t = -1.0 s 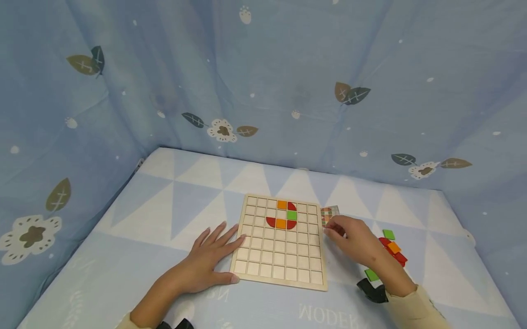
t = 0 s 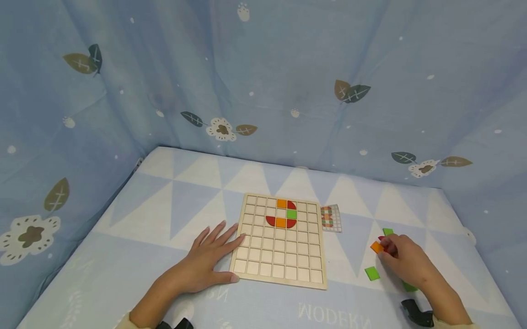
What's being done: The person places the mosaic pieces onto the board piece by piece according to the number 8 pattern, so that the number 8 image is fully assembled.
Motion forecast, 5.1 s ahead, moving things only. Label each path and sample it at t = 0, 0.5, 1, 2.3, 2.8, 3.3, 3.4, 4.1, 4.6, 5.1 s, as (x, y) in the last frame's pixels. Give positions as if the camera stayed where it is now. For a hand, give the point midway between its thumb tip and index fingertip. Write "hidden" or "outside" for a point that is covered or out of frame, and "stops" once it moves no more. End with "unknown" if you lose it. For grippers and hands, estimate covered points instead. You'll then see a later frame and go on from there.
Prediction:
green square tile: (388, 231) (388, 231) (388, 231) (388, 238) (387, 238) (385, 239) (384, 240) (377, 240) (328, 215) (274, 207)
red quarter-circle tile: (380, 238) (380, 238) (380, 238) (381, 243) (380, 242) (378, 243) (377, 243) (370, 245) stops
right hand: (381, 252) (390, 249) (388, 234) (389, 241) (389, 243) (387, 244) (387, 245) (380, 241) (331, 215) (274, 206)

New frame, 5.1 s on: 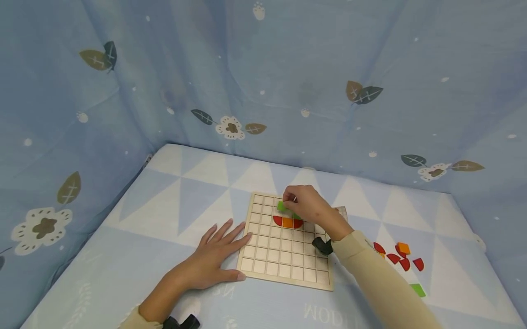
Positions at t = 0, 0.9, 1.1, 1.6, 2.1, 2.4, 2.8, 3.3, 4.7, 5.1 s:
red quarter-circle tile: (379, 248) (379, 248) (378, 247) (377, 246) (375, 245) (374, 244) (371, 242) (366, 239) (280, 202) (278, 202)
right hand: (282, 206) (288, 210) (316, 212) (364, 241) (379, 250) (375, 247) (370, 249) (365, 242) (275, 200) (278, 201)

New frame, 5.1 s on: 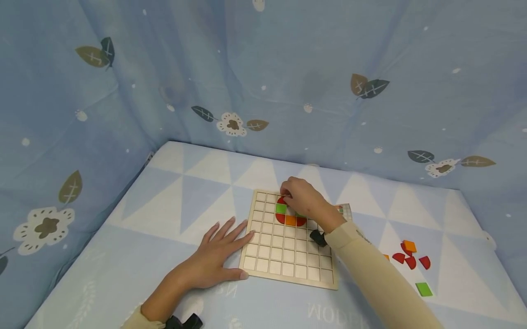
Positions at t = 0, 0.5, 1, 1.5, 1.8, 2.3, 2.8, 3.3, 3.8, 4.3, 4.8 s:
orange square tile: (387, 258) (387, 258) (387, 258) (385, 259) (384, 258) (358, 239) (299, 224) (290, 231) stops
right hand: (280, 199) (315, 211) (370, 244) (383, 261) (382, 260) (359, 240) (301, 225) (289, 228) (302, 239) (357, 251) (396, 251)

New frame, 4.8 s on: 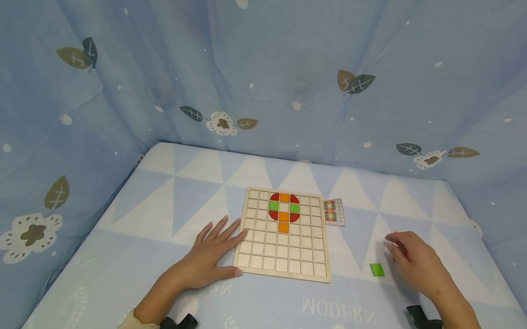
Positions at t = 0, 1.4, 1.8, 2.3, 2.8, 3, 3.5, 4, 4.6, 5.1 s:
red quarter-circle tile: hidden (399, 253) (400, 255) (401, 258) (393, 256) (392, 255) (390, 248) (328, 230) (296, 229) (293, 229)
right hand: (386, 243) (403, 259) (399, 255) (398, 263) (393, 259) (392, 260) (390, 250) (328, 231) (295, 228) (292, 228)

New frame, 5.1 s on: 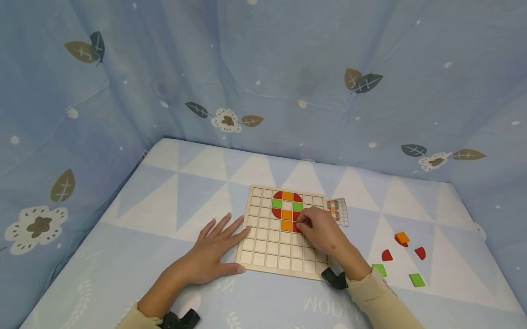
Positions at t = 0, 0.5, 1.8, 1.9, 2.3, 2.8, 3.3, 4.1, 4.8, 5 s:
green square tile: (417, 280) (417, 280) (417, 277) (417, 278) (412, 277) (404, 264) (340, 246) (298, 238) stops
right hand: (295, 227) (317, 227) (414, 281) (414, 282) (413, 284) (406, 265) (341, 244) (296, 235) (297, 241) (305, 241)

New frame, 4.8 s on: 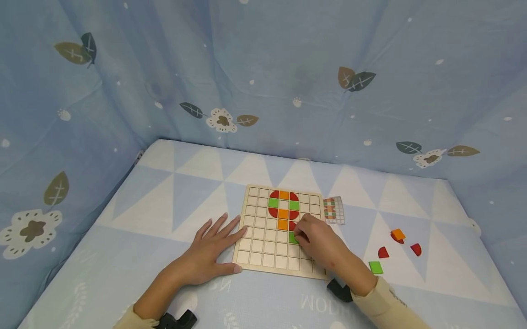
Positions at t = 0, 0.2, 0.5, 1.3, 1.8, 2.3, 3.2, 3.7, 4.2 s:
red quarter-circle tile: (383, 252) (383, 252) (383, 252) (383, 253) (385, 253) (387, 254) (308, 247) (293, 249) (293, 250)
right hand: (293, 240) (301, 240) (334, 242) (380, 256) (382, 255) (386, 254) (312, 248) (294, 248) (295, 251)

